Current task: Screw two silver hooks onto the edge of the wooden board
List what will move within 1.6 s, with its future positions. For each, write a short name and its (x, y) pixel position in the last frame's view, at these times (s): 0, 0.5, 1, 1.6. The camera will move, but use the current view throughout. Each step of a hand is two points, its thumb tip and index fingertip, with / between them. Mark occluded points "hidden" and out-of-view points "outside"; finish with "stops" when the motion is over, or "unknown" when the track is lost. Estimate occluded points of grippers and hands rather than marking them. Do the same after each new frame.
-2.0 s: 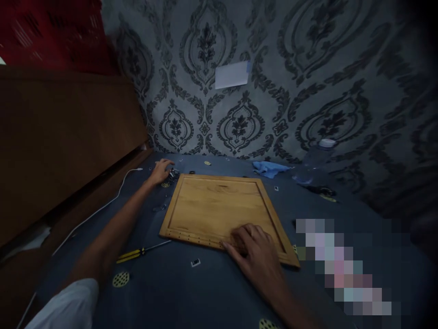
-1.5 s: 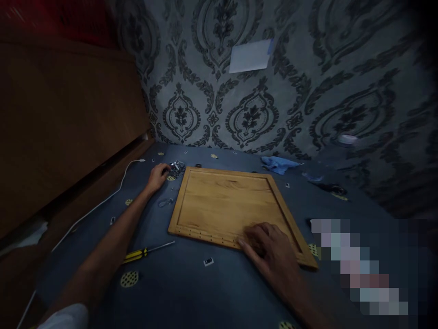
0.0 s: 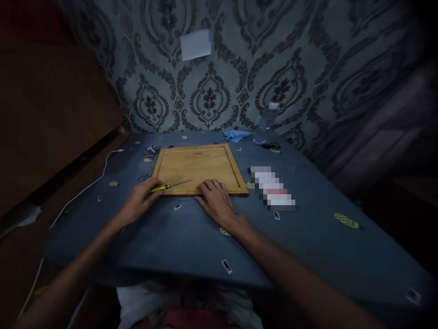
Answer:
yellow-handled screwdriver: (166, 186) (187, 194) (191, 201) (191, 201)
left hand: (162, 190)/(164, 188) (184, 198)/(185, 196) (176, 184)/(179, 184) (152, 167)/(151, 166)
right hand: (194, 197)/(195, 188) (199, 208)/(202, 206) (196, 203)/(191, 194) (196, 203)/(188, 198)

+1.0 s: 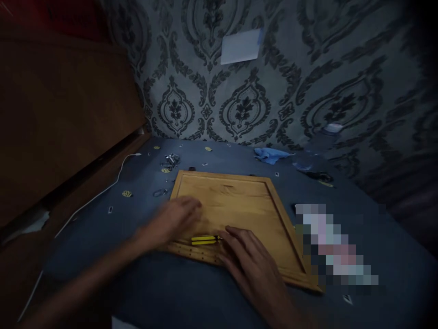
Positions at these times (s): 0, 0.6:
left hand: (197, 212)/(199, 211) (168, 179)/(167, 177)

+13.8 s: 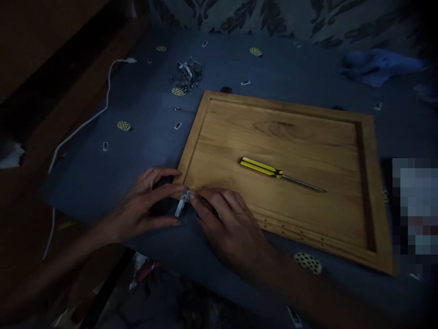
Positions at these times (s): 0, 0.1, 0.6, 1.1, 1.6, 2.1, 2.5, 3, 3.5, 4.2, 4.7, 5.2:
right hand: (200, 211)/(189, 197) (199, 210)/(188, 197) (200, 212)/(189, 197) (198, 210)/(188, 196) (198, 211)/(188, 196) (199, 211)/(188, 195) (198, 209)/(189, 196) (199, 211)/(189, 196) (198, 210)/(189, 196) (186, 159)/(184, 164) (250, 202)/(244, 198) (342, 235)/(332, 242)

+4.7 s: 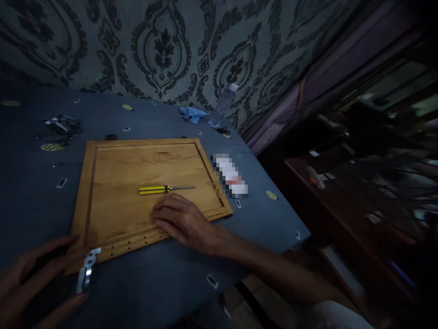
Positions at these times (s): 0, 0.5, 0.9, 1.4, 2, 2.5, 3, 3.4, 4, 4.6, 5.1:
silver metal hook: (92, 267) (89, 269) (87, 268) (89, 266) (104, 259) (103, 259) (103, 260) (101, 262) (95, 264) stops
small screw: hidden hidden hidden hidden hidden hidden (69, 163) (90, 201) (119, 215) hidden hidden
right hand: (154, 222)/(153, 220) (208, 209)/(209, 216) (204, 194)/(203, 204) (188, 246)/(190, 251) (71, 178)/(72, 170) (64, 176)/(64, 164) (52, 168)/(55, 157) (84, 198)/(84, 204) (123, 214)/(119, 212) (106, 227)/(102, 227) (109, 219)/(107, 229)

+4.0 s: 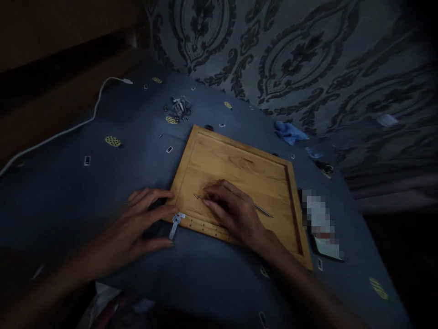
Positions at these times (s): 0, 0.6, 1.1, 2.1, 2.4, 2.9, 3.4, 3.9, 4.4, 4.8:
yellow-handled screwdriver: (255, 206) (255, 206) (255, 206) (255, 206) (255, 206) (255, 206) (255, 206) (255, 206) (242, 196) (251, 192)
small screw: (198, 196) hidden hidden (183, 212) (178, 213) (177, 216) stops
left hand: (172, 236)/(180, 211) (172, 236)/(179, 211) (173, 237)/(178, 213) (173, 237)/(180, 211) (172, 236)/(180, 213) (174, 239)/(186, 205) (173, 239)/(184, 207) (173, 239)/(186, 206) (172, 238)/(181, 213) (173, 238)/(181, 212)
right hand: (205, 198)/(202, 194) (190, 200)/(184, 198) (190, 195)/(185, 202) (185, 210)/(185, 213) (179, 214)/(177, 216) (180, 213)/(177, 220) (181, 217)/(177, 218) (181, 219)/(173, 217) (227, 194)/(230, 180) (240, 192)/(243, 183)

